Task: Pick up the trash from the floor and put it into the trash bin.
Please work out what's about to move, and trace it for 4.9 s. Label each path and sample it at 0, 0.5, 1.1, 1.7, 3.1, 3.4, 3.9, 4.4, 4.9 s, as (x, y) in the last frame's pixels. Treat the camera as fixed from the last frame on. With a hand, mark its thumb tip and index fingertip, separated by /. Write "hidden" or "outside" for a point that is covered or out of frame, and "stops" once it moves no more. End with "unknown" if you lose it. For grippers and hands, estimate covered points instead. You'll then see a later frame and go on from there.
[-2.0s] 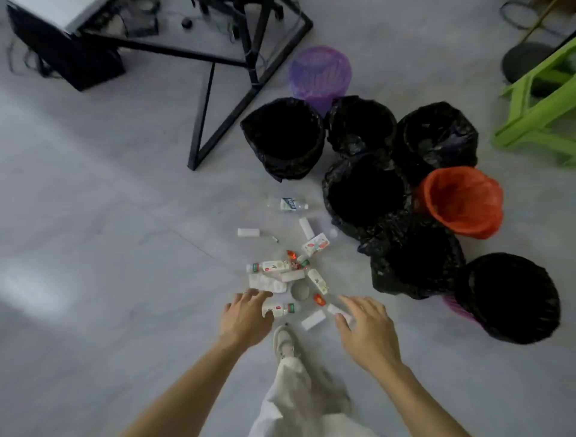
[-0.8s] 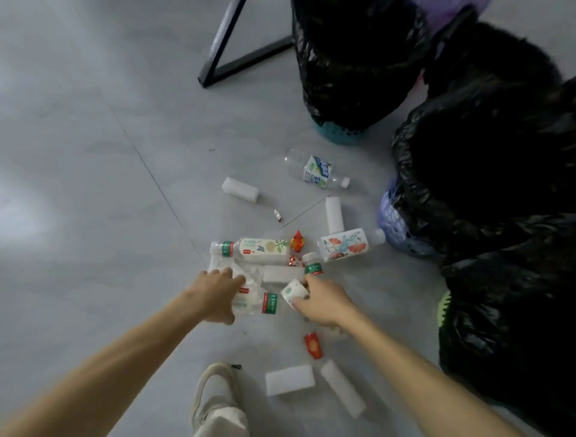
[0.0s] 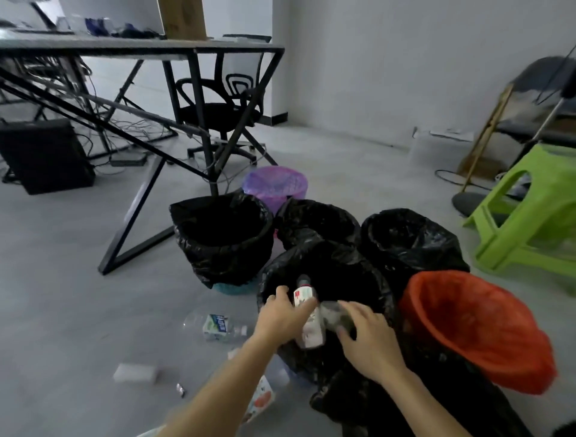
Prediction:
clear tea bottle with pale label and green neck band: outside outside outside outside (293, 329) stops
white foam block: outside outside outside outside (281, 311) stops
white foam block: outside outside outside outside outside outside outside (219, 396) (307, 311)
white foam block: outside outside outside outside outside outside outside (277, 409) (358, 295)
left hand: (316, 298)/(290, 289) (261, 348)/(270, 322) outside outside outside/(222, 419) outside outside (224, 417)/(210, 383) (306, 301)/(282, 281)
right hand: (338, 323)/(338, 299) (320, 342)/(319, 333) outside outside (288, 419)/(288, 389) outside outside (259, 393)/(263, 375) (359, 276)/(377, 253)

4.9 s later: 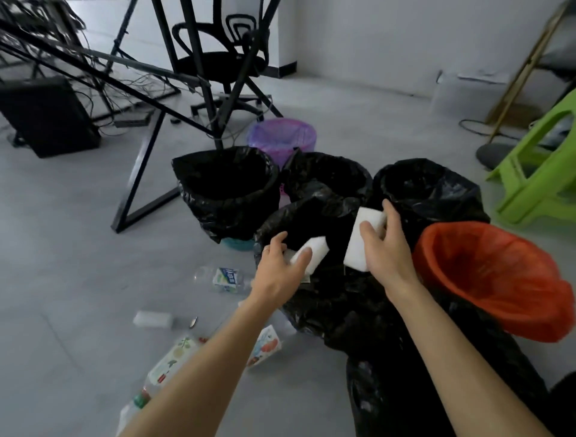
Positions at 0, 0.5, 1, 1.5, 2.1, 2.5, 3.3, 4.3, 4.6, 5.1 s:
clear tea bottle with floral label and green neck band: (171, 364) (171, 364) (171, 364) (171, 364) (171, 364) (171, 364) (171, 364) (184, 360) (173, 336) (170, 287)
bottle with grapefruit label: (265, 344) (265, 344) (265, 344) (265, 344) (265, 344) (265, 344) (265, 344) (256, 349) (230, 369) (229, 272)
white foam block: (310, 256) (311, 292) hidden hidden hidden hidden hidden hidden hidden hidden
white foam block: (364, 239) (322, 258) (322, 258) (322, 258) (322, 258) (322, 258) (322, 258) (322, 258) (322, 258) hidden
flat red-orange sachet: outside outside outside outside outside outside (332, 261) (299, 271) (299, 271) hidden
left hand: (309, 246)/(284, 228) (227, 381)/(210, 366) outside outside outside outside (286, 260)/(280, 260) (177, 377)/(167, 361) (176, 342)/(161, 334) (163, 283)/(176, 290)
right hand: (366, 218)/(386, 194) (267, 316)/(261, 298) outside outside outside outside (318, 263)/(323, 245) (254, 364)/(247, 335) (227, 381)/(237, 354) (222, 262)/(250, 233)

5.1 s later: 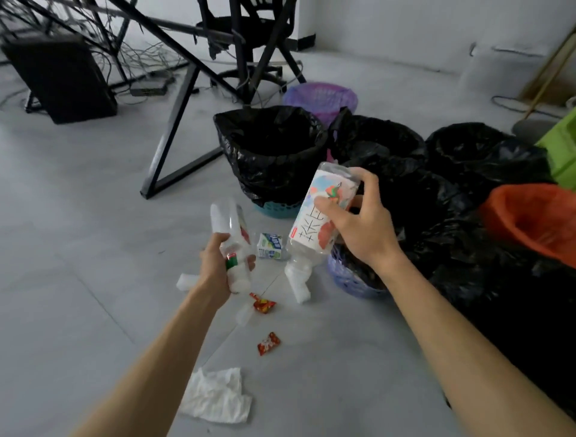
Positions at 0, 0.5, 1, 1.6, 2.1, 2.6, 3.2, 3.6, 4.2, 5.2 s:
clear tea bottle with floral label and green neck band: (232, 241) (372, 191) (357, 253) stops
bottle with grapefruit label: (321, 214) (401, 221) (392, 293) stops
white foam block: (188, 282) (188, 282) (188, 282) (188, 282) (188, 282) (188, 282) (188, 282) (188, 282) (195, 282) (205, 285)
crumpled white tissue: (216, 395) (216, 395) (216, 395) (216, 395) (213, 410) (212, 270) (380, 250) (373, 256) stops
small red candy wrapper: (268, 343) (268, 343) (268, 343) (268, 343) (266, 308) (263, 264) (410, 226) hidden hidden hidden
crumpled red and yellow wrapper: (263, 305) (263, 305) (263, 305) (263, 305) (263, 305) (263, 305) (263, 305) (263, 305) (253, 297) (349, 246)
lavender basket bin with black liner: (400, 221) (400, 221) (385, 237) (389, 270) stops
left hand: (232, 233)/(237, 245) (381, 204)/(367, 188) (335, 265)/(348, 250) (219, 346)/(224, 319) (190, 413)/(195, 398) (204, 288)/(205, 288) (372, 249)/(363, 233) (243, 273)/(238, 257) (196, 305)/(208, 270) (209, 296)/(197, 281)
right hand: (319, 200)/(345, 172) (399, 225)/(406, 209) (376, 300)/(368, 280) (258, 293)/(265, 287) (273, 359)/(269, 356) (256, 267)/(253, 261) (406, 232)/(399, 219) (306, 230)/(295, 220) (240, 325)/(239, 299) (254, 288)/(249, 289)

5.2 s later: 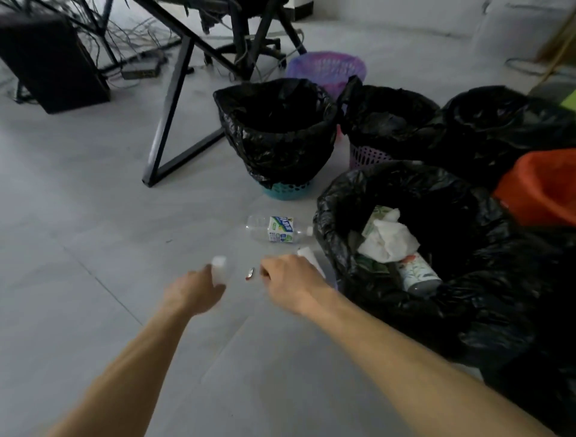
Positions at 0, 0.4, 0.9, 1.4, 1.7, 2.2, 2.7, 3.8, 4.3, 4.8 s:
clear bottle with blue and green label: (280, 229) (280, 229) (280, 229) (280, 229) (280, 229) (280, 229) (280, 229) (280, 229) (280, 229) (279, 242)
white foam block: (218, 271) (377, 198) (379, 226) (364, 227) stops
white foam block: (311, 259) (311, 259) (311, 259) (311, 259) (311, 259) (308, 259) (300, 281) (431, 235) (439, 245) (439, 245)
crumpled red and yellow wrapper: (369, 226) (438, 187) (440, 259) (440, 259) (440, 259) (440, 259) (440, 259) hidden hidden hidden
left hand: (223, 283)/(210, 268) (389, 207)/(360, 178) (381, 219)/(380, 196) (261, 236)/(255, 218) (231, 279)/(229, 263) (245, 283)/(252, 282) (227, 292)/(231, 278) (360, 182)/(363, 183) (269, 235)/(268, 217) (280, 247)/(279, 228)
right hand: (272, 274)/(266, 274) (428, 182)/(429, 188) (434, 228)/(435, 207) (322, 199)/(312, 185) (281, 299)/(279, 288) (308, 293)/(302, 267) (295, 298)/(294, 283) (431, 200)/(425, 190) (322, 187)/(324, 182) (327, 193)/(328, 193)

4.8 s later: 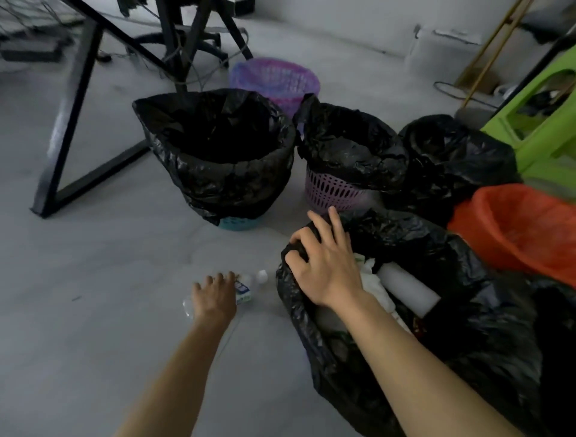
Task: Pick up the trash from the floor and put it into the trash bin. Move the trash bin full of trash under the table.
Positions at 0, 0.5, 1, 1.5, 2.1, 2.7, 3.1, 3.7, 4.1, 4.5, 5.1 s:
clear tea bottle with floral label and green neck band: (356, 308) (356, 308) (356, 308) (356, 308) (356, 308) (338, 294) outside hidden hidden hidden hidden
clear bottle with blue and green label: (229, 292) (204, 278) (424, 293) (423, 327) (423, 327) (421, 323) outside hidden hidden hidden hidden
white foam block: (341, 296) (341, 296) (341, 296) (341, 296) (341, 296) (327, 294) outside hidden hidden hidden hidden
white foam block: (409, 289) (409, 289) (409, 289) (409, 289) (409, 289) (417, 314) outside hidden hidden hidden hidden
crumpled white tissue: (374, 284) (374, 284) (374, 284) (374, 284) (374, 284) (363, 295) outside hidden hidden hidden hidden
lavender basket bin with black liner: (396, 315) (396, 315) (396, 315) (396, 315) (396, 315) (382, 315) outside hidden hidden hidden hidden
light green basket bin with black liner: (531, 356) (531, 356) (531, 356) (531, 356) (531, 356) outside outside hidden hidden hidden hidden
left hand: (231, 300)/(229, 273) (226, 289)/(189, 269) (466, 304)/(405, 255) (424, 342)/(411, 303) (377, 379)/(337, 323) (399, 422)/(393, 424) outside unknown
right hand: (293, 251)/(293, 246) (297, 245)/(294, 233) (476, 255)/(468, 251) (464, 286)/(474, 255) (542, 399)/(562, 365) outside outside unknown

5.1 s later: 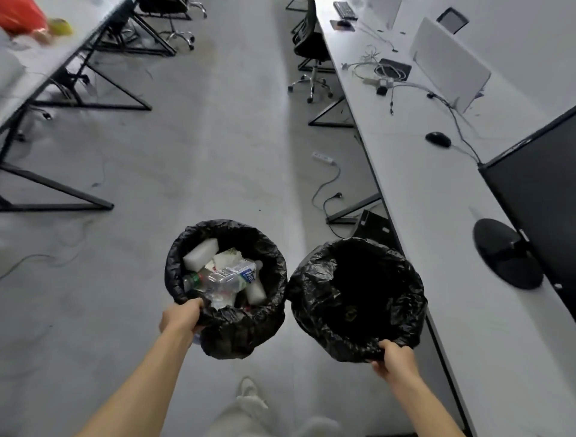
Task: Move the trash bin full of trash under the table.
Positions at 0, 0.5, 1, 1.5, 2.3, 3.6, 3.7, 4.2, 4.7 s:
clear tea bottle with floral label and green neck band: (216, 265) (270, 224) (315, 252) (322, 282) (297, 175) (272, 43) (273, 39) (284, 38) (293, 62)
clear bottle with blue and green label: (231, 278) (279, 234) (319, 262) (322, 292) (304, 185) (278, 46) (279, 42) (286, 40) (294, 63)
white foam block: (201, 254) (262, 213) (313, 241) (321, 273) (291, 162) (264, 36) (266, 32) (281, 32) (290, 57)
white foam block: (255, 290) (296, 242) (332, 270) (331, 301) (317, 192) (290, 41) (290, 37) (292, 35) (298, 60)
crumpled white tissue: (225, 263) (275, 225) hidden hidden hidden hidden hidden hidden hidden
lavender basket bin with black liner: (227, 285) (273, 243) (312, 266) (317, 293) (297, 193) (275, 57) (276, 53) (283, 49) (292, 70)
light green basket bin with black liner: (357, 299) (359, 284) (363, 345) (354, 413) (345, 284) hidden hidden hidden hidden
left hand: (204, 306)/(201, 307) (257, 247)/(249, 250) (292, 265)/(291, 266) (299, 289)/(298, 289) (278, 189)/(276, 191) (259, 53)/(257, 57) (262, 47)/(260, 52) (275, 41)/(271, 45) (286, 64)/(284, 68)
right hand: (380, 347)/(379, 347) (359, 320)/(357, 323) (347, 365)/(345, 370) (337, 410)/(322, 416) (312, 210)/(315, 213) (291, 51)/(294, 57) (295, 46)/(298, 53) (315, 25)/(320, 30) (318, 36)/(326, 29)

